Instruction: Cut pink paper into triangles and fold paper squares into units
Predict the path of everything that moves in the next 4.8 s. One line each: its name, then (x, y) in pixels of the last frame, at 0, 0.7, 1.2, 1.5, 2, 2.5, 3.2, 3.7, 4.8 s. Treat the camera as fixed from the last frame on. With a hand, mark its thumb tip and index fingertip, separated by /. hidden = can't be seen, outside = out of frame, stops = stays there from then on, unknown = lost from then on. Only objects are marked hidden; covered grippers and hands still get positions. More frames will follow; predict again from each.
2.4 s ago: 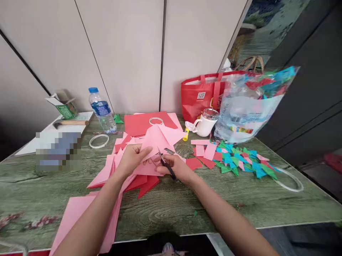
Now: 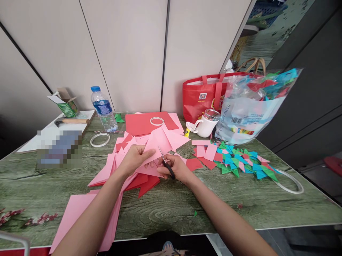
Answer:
pink paper triangle: (156, 149) (154, 151) (154, 154) (154, 154) (153, 155) (153, 155) (150, 155) (150, 158) (155, 164)
left hand: (157, 151)/(153, 162) (153, 146)/(143, 156) (154, 148)/(144, 156) (154, 148)/(144, 156) (154, 148)/(142, 156) (154, 148)/(143, 156) (153, 147)/(145, 156) stops
right hand: (157, 171)/(159, 166) (157, 174)/(159, 167) (157, 173)/(160, 167) (156, 172)/(161, 170) (156, 173)/(159, 168) (155, 172)/(160, 170) (165, 177)/(157, 161) (162, 175)/(156, 151) (158, 175)/(158, 167)

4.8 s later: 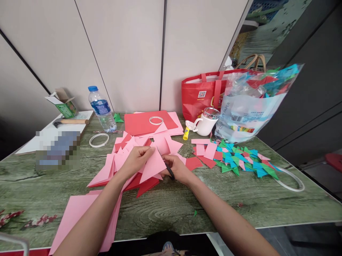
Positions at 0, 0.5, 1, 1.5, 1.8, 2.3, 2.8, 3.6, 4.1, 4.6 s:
black-handled scissors: (169, 170) (168, 170) (168, 170) (168, 171) (168, 171) (164, 165) (179, 151) (181, 150) (180, 149) (163, 164)
pink paper triangle: (153, 164) (153, 164) (154, 168) (155, 169) (155, 169) (153, 169) (150, 174) stops
pink paper piece: hidden hidden hidden hidden hidden hidden (167, 159) (164, 147) (162, 151) (146, 138)
left hand: (156, 149)/(144, 158) (155, 149)/(145, 158) (157, 152)/(147, 161) (157, 151)/(147, 160) (157, 150)/(147, 159) (155, 151)/(144, 159) (136, 139)/(137, 139) (160, 151)/(163, 153) (160, 157)/(155, 164) (151, 146)/(151, 147)
right hand: (157, 175)/(157, 167) (157, 174)/(157, 169) (156, 174)/(156, 164) (156, 173)/(155, 165) (156, 173)/(155, 166) (156, 170)/(157, 167) (171, 148)/(173, 146) (174, 147)/(177, 143) (171, 149)/(174, 142) (154, 173)/(154, 162)

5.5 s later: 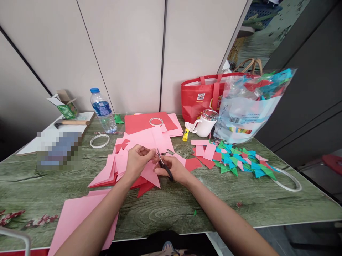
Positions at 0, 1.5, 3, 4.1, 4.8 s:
left hand: (157, 150)/(153, 151) (153, 145)/(154, 151) (155, 148)/(157, 157) (149, 145)/(145, 153) (151, 146)/(149, 151)
right hand: (155, 175)/(153, 164) (154, 171)/(155, 168) (153, 172)/(156, 168) (161, 182)/(152, 161) (157, 174)/(153, 154)

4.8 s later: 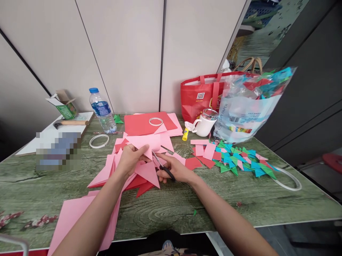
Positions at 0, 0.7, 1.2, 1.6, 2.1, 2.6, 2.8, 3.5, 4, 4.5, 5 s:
black-handled scissors: (163, 167) (165, 168) (165, 168) (167, 169) (167, 169) (166, 168) (166, 168) (165, 165) (173, 157) (161, 164) (185, 172)
pink paper piece: (147, 144) (151, 146) (151, 146) (152, 149) (152, 149) (152, 152) (152, 152) (152, 150) (125, 135) (122, 145) (122, 145)
small pink paper offcuts: hidden hidden hidden hidden hidden hidden hidden hidden (162, 156) (158, 157) (177, 161)
left hand: (151, 146)/(149, 150) (155, 150)/(154, 159) (156, 150)/(155, 159) (158, 153)/(157, 161) (158, 153)/(157, 161) (157, 151)/(154, 166) (158, 152)/(155, 166) (158, 150)/(155, 164) (135, 139)/(126, 136) (152, 157)/(157, 147) (154, 164)/(158, 151)
right hand: (156, 174)/(153, 154) (154, 174)/(156, 166) (154, 171)/(156, 167) (154, 172)/(157, 165) (153, 170)/(158, 166) (153, 172)/(157, 163) (154, 173)/(157, 163) (151, 166)/(157, 164) (168, 150)/(169, 142) (162, 168)/(156, 161) (185, 170)/(179, 166)

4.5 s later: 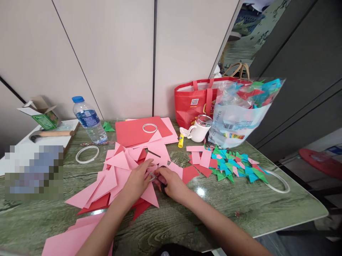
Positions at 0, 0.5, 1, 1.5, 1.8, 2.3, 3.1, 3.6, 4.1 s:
black-handled scissors: (159, 179) (185, 185) (169, 148) (169, 169) (190, 181) (182, 163) (168, 182) stops
creased pink paper sheet: (158, 148) (158, 148) (159, 149) (139, 159) (139, 152) (157, 159) (153, 155) stops
small pink paper offcuts: (156, 171) (175, 174) (178, 178) (178, 178) (191, 166) (206, 182) stops
left hand: (150, 173)/(154, 161) (152, 179)/(155, 164) (154, 177)/(157, 175) (150, 162)/(151, 155) (151, 162)/(153, 161) (159, 168)/(165, 176) (155, 168)/(155, 181) (157, 171)/(157, 184) (156, 172)/(156, 184)
right hand: (160, 183)/(154, 176) (184, 183)/(178, 179) (168, 152)/(169, 147) (161, 170)/(163, 165) (187, 182)/(183, 179) (171, 159)/(177, 157) (161, 193)/(160, 183) (161, 195)/(159, 186) (160, 194)/(160, 187)

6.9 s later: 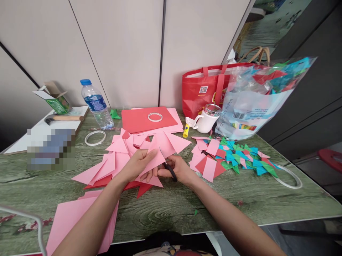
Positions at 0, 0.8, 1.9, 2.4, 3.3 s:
creased pink paper sheet: (159, 149) (159, 149) (158, 150) (151, 148) (150, 160)
left hand: (159, 151)/(157, 171) (159, 151)/(157, 171) (157, 152)/(151, 165) (149, 143)/(138, 154) (153, 151)/(148, 158)
right hand: (158, 177)/(157, 165) (157, 175)/(158, 167) (158, 171)/(162, 166) (159, 177)/(162, 171) (168, 179)/(158, 154)

